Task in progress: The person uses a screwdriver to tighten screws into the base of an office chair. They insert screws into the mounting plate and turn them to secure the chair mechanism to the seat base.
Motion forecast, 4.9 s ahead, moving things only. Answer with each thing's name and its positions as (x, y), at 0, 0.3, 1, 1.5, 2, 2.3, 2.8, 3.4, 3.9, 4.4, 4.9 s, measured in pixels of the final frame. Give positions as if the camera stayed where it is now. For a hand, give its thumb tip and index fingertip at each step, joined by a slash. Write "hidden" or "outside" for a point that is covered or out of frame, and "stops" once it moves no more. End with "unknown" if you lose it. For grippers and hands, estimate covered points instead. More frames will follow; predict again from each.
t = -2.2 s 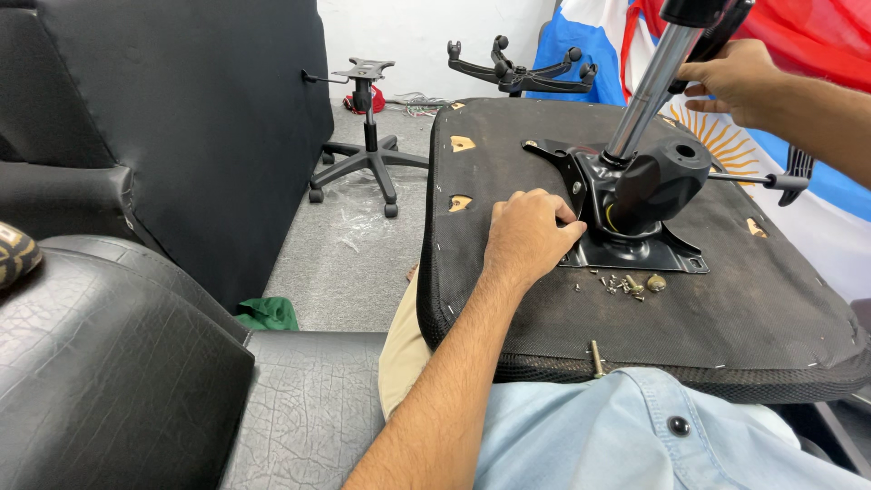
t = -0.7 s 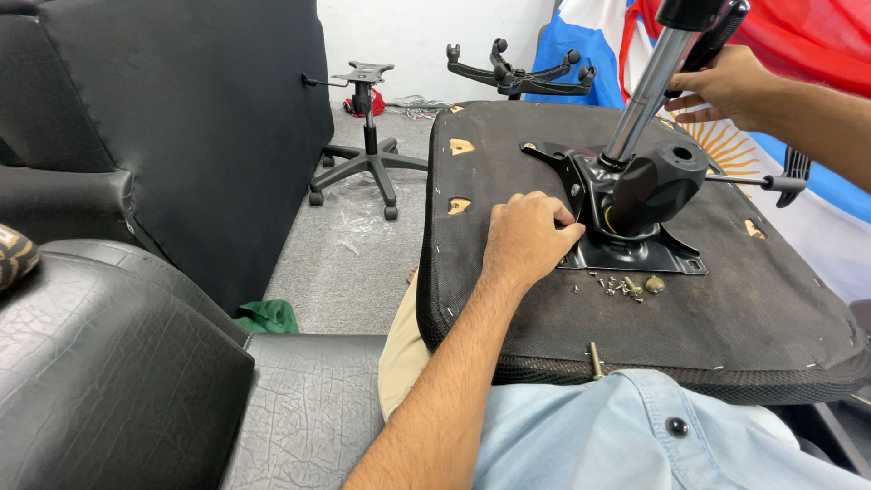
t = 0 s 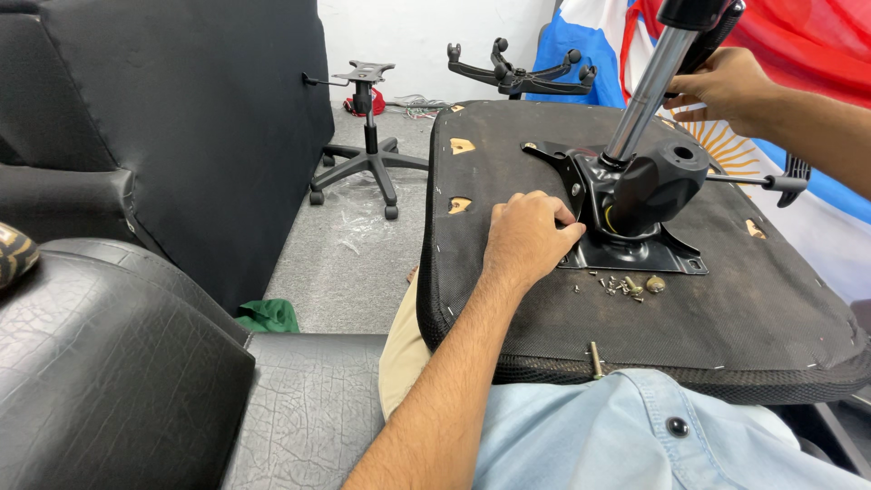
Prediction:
right hand: (665, 83)/(669, 84) (665, 85)/(673, 81) (668, 78)/(677, 70) (662, 83)/(674, 82) (669, 69)/(676, 70) (682, 71)/(682, 66) (680, 77)/(681, 73) (674, 78)/(678, 76) (675, 75)/(678, 68) stops

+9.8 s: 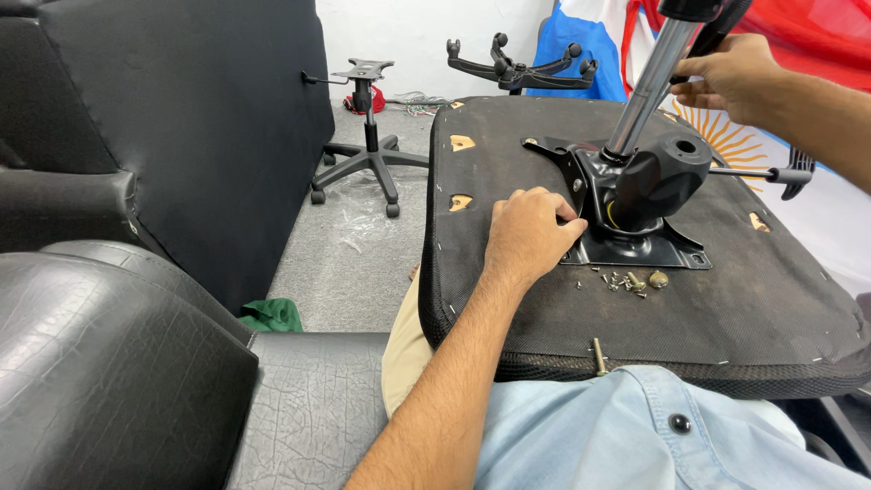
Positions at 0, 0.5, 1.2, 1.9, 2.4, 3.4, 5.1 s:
black-handled screwdriver: (701, 46) (702, 46) (671, 95) (656, 120) (655, 125) (682, 121) (661, 131)
right hand: (678, 66)/(682, 62) (673, 70)/(682, 63) (656, 114)/(666, 122) (636, 144)/(652, 132) (633, 146)/(648, 138) (653, 131)/(670, 129) (634, 150)/(648, 148)

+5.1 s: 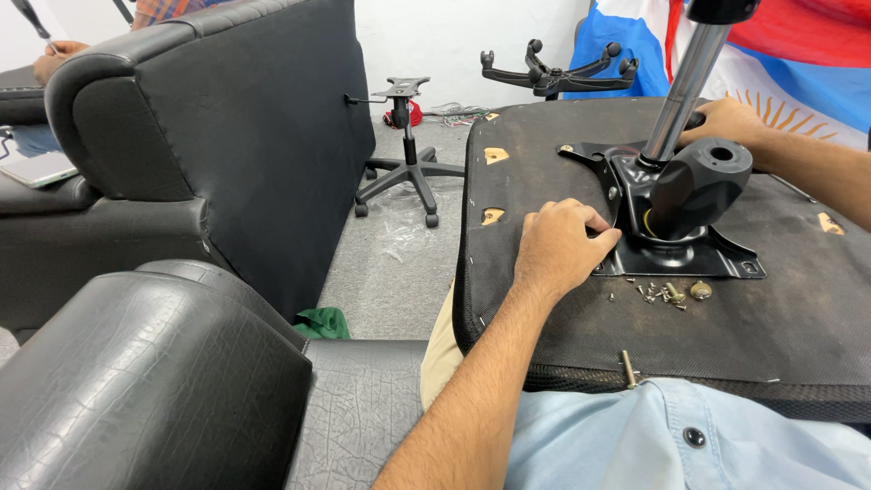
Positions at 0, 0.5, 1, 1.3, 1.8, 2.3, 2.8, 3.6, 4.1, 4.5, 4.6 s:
right hand: (670, 144)/(687, 141) (673, 143)/(684, 139) (669, 143)/(686, 139) (671, 145)/(696, 144) (669, 148)/(688, 148) (671, 148)/(683, 141) (669, 149)/(689, 151) (675, 143)/(685, 137) (675, 141)/(687, 129) (677, 136)/(689, 123) (680, 134)/(689, 121)

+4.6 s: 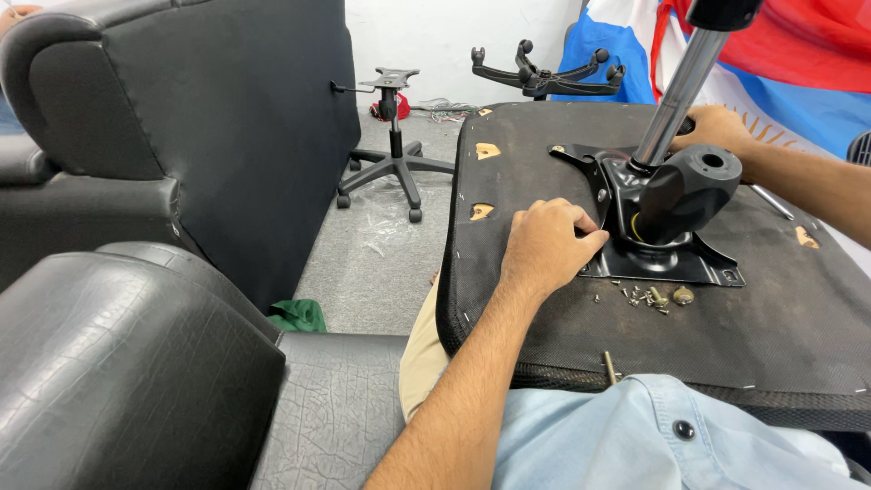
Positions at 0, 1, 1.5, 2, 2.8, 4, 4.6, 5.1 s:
black-handled screwdriver: (689, 128) (694, 127) (692, 127) (694, 124) (787, 82) (629, 166) (782, 117) (738, 230)
metal bolt: hidden hidden hidden hidden (719, 81) (597, 177) (559, 203) hidden
left hand: (603, 238)/(590, 238) (606, 237)/(591, 237) (605, 237)/(590, 237) (605, 237)/(591, 238) (599, 204)/(582, 204) (597, 195)/(586, 188) (568, 203)/(559, 197) (563, 211)/(563, 210)
right hand: (664, 147)/(672, 135) (667, 150)/(681, 132) (665, 151)/(682, 130) (669, 142)/(679, 124) (737, 78)/(751, 76) (600, 189)/(628, 168) (723, 137)/(749, 137) (704, 235)/(726, 209)

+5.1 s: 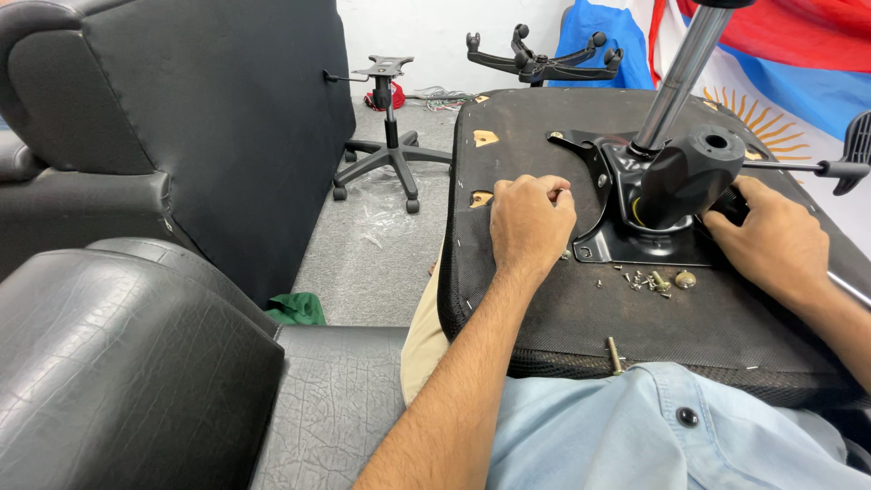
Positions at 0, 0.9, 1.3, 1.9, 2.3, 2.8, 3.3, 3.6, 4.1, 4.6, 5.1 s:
black-handled screwdriver: (742, 212) outside (655, 13) (573, 50) (555, 65) (499, 86) (540, 46) (604, 65) (592, 75) (505, 57) (519, 55)
left hand: (565, 194)/(565, 193) (584, 198)/(576, 205) (567, 180)/(559, 182) (563, 190)/(560, 196) (559, 134)/(518, 99) (513, 106)/(501, 104) (554, 64)/(544, 81) (626, 70)/(626, 99) (615, 84)/(613, 109) (524, 63)/(509, 83) (530, 64)/(516, 68)
right hand: (707, 217)/(730, 191) (778, 99)/(790, 60) (642, 7)/outside (557, 56)/(577, 16) (547, 64)/(561, 18) (552, 146)/(547, 75) (529, 221)/(534, 214) (502, 263)/(499, 251) (492, 283)/(477, 269) (577, 264)/(560, 252) (669, 209)/(684, 174)

